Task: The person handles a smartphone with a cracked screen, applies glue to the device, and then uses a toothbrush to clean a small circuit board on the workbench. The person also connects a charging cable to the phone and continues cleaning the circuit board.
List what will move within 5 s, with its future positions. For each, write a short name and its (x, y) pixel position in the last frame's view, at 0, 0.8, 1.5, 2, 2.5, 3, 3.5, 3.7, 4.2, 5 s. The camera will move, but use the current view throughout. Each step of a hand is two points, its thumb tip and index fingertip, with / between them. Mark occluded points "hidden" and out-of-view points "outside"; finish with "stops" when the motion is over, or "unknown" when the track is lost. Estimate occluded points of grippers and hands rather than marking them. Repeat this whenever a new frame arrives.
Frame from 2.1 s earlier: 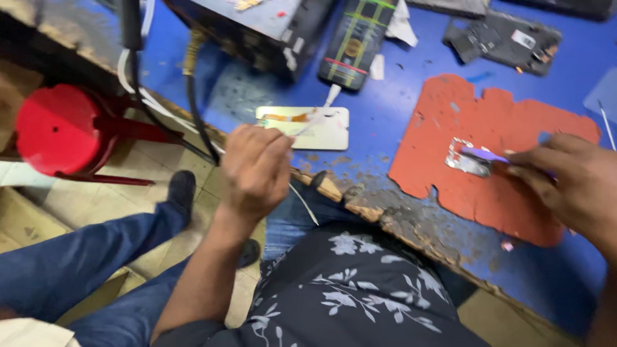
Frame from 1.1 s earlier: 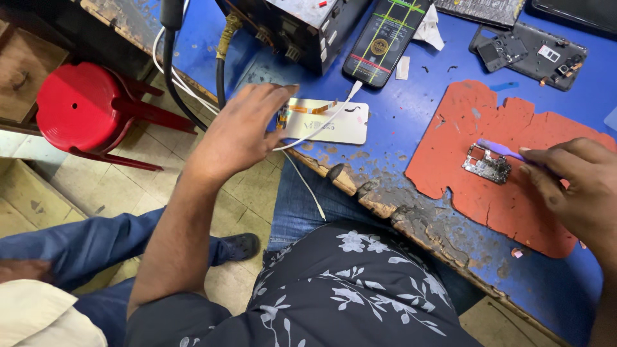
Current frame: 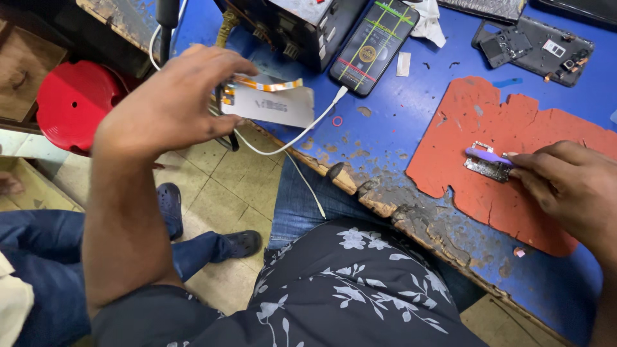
white phone display panel with orange flex cable: (267, 101) (123, 11) (189, 14) stops
purple toothbrush: (513, 163) (508, 159) (556, 155) (548, 183) (552, 182) (520, 183) (536, 186) (523, 183) (527, 185) (518, 185)
black smartphone wrapped in rubber bands: (373, 47) (373, 47) (373, 47) (373, 47) (373, 47) (373, 47) (373, 47) (373, 47) (394, 30) (406, 48)
small circuit board: (488, 164) (488, 164) (488, 164) (485, 170) (487, 174) (490, 176) (489, 178) (478, 175) stops
left hand: (236, 122)/(250, 70) (147, 33)/(113, 10) unknown
right hand: (512, 170)/(512, 155) (511, 163)/(512, 152) (561, 166)/(567, 148) (558, 201)/(558, 185) (546, 197)/(538, 182) (533, 200)/(528, 186) (534, 200)/(534, 186) (527, 199)/(531, 187) (527, 199)/(533, 186) (518, 197)/(525, 185)

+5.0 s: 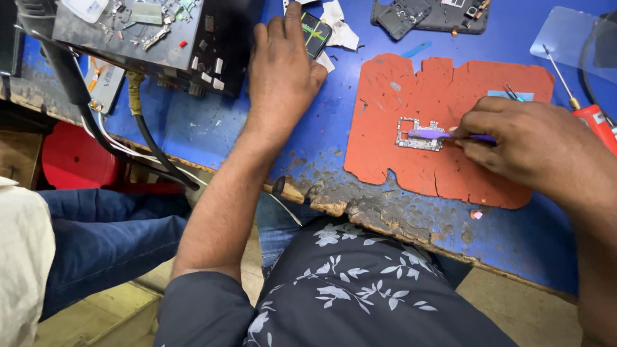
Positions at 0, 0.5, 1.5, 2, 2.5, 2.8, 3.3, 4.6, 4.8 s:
purple toothbrush: (457, 136) (459, 137) (457, 136) (458, 139) (456, 137) (458, 137) (462, 139) (451, 120) (446, 122)
black smartphone wrapped in rubber bands: (305, 42) (309, 43) (280, 66) (280, 66) (293, 51) (306, 41) (317, 41) (280, 70) (285, 64)
left hand: (314, 67)/(291, 1) (320, 68)/outside (329, 168)/(337, 142) (323, 162)/(330, 141) (302, 87)/(280, 35) (316, 68)/(296, 16) (323, 64)/(304, 21) (290, 112)/(256, 63) (301, 102)/(260, 46)
right hand: (460, 149)/(464, 133) (465, 148)/(465, 134) (462, 148)/(462, 134) (462, 150)/(461, 134) (464, 150)/(463, 134) (464, 149)/(462, 133) (466, 149)/(466, 133) (447, 128)/(452, 111) (438, 124)/(445, 107)

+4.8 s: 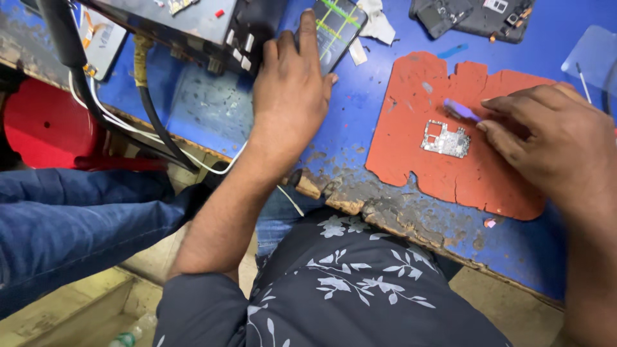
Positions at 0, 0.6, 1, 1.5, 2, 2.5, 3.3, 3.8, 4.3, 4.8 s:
purple toothbrush: (488, 122) (512, 121) stops
black smartphone wrapped in rubber bands: (328, 39) (349, 59) (331, 73) (335, 79) (325, 82) stops
white charging cable: (220, 173) (223, 162) (217, 153) (228, 157) (224, 161) (228, 159) (223, 166) stops
left hand: (332, 83)/(302, 13) (355, 120)/(308, 41) (284, 70)/(343, 67) (294, 80)/(355, 72) (290, 86)/(342, 81) stops
right hand: (481, 123)/(492, 106) (364, 95)/(369, 65) (366, 97)/(383, 77) (382, 96)/(388, 87) (377, 98)/(385, 91) stops

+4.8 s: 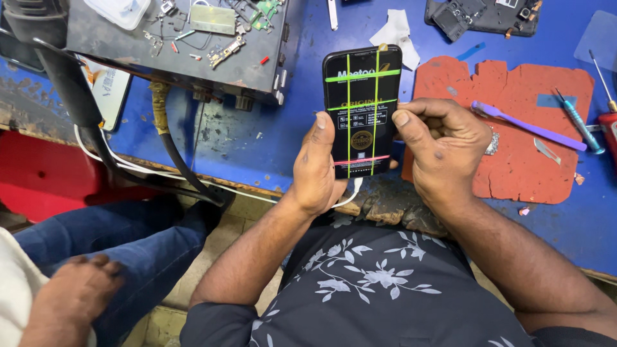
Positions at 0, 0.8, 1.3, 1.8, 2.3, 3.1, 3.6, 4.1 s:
black smartphone wrapped in rubber bands: (362, 112) (362, 112) (362, 111) (362, 109) (370, 92) outside (371, 13) (371, 13)
white charging cable: (258, 198) (259, 198) (260, 198) (249, 195) (243, 193) (248, 160) stops
left hand: (320, 114)/(365, 104) (322, 113)/(366, 107) (321, 112)/(367, 106) (326, 108)/(369, 102) (323, 83)/(372, 86) (381, 169)/(385, 129) (405, 136)/(420, 100) (473, 87)/(485, 81)
right hand: (402, 115)/(404, 110) (402, 116)/(403, 110) (402, 114)/(402, 108) (403, 111)/(406, 104) (396, 100)/(411, 75) (388, 8)/outside (513, 88)/(515, 72) (506, 143)/(496, 128)

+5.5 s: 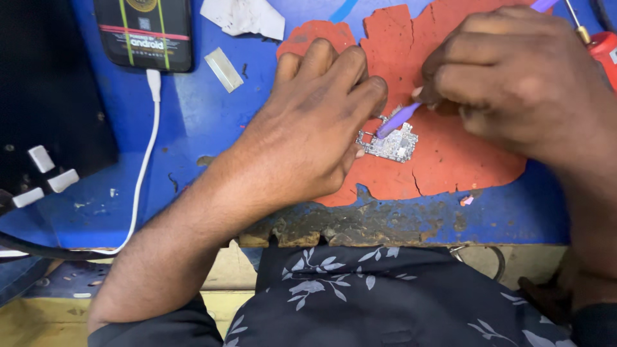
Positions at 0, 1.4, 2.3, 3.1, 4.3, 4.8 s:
purple toothbrush: (439, 85) (440, 139) (416, 151) (410, 132) (447, 147) (434, 145)
small circuit board: (388, 144) (395, 136) (385, 140) (359, 173) (395, 152) (389, 149)
left hand: (345, 134)/(373, 100) (348, 154)/(375, 104) (346, 117)/(365, 108) (344, 120)/(373, 111) (344, 112)/(359, 108) (351, 167)/(378, 116)
right hand: (441, 124)/(425, 107) (435, 144)/(422, 130) (447, 160)/(431, 143) (455, 117)/(437, 103) (444, 145)/(436, 132) (441, 145)/(433, 133)

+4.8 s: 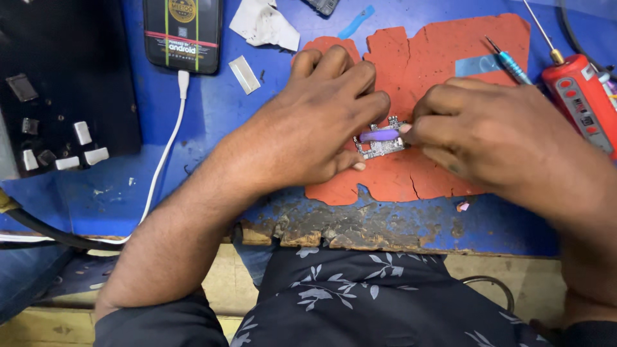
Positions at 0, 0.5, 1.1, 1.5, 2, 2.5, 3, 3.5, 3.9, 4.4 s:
purple toothbrush: (419, 132) (439, 127) (413, 150) (418, 145) (417, 127) (436, 119) (436, 121) (414, 147) (433, 138) (413, 147)
left hand: (351, 166)/(374, 116) (352, 163)/(376, 114) (342, 134)/(371, 115) (346, 134)/(375, 113) (346, 130)/(372, 111) (343, 132)/(371, 114) (345, 131)/(372, 114) (344, 132)/(372, 113) (340, 133)/(369, 115) (348, 141)/(369, 118)
right hand: (436, 144)/(428, 133) (456, 149)/(439, 136) (444, 162)/(429, 150) (445, 156)/(424, 140) (436, 144)/(421, 132) (441, 142)/(427, 130) (443, 142)/(426, 129) (448, 158)/(426, 145) (438, 160)/(420, 145) (441, 155)/(420, 142)

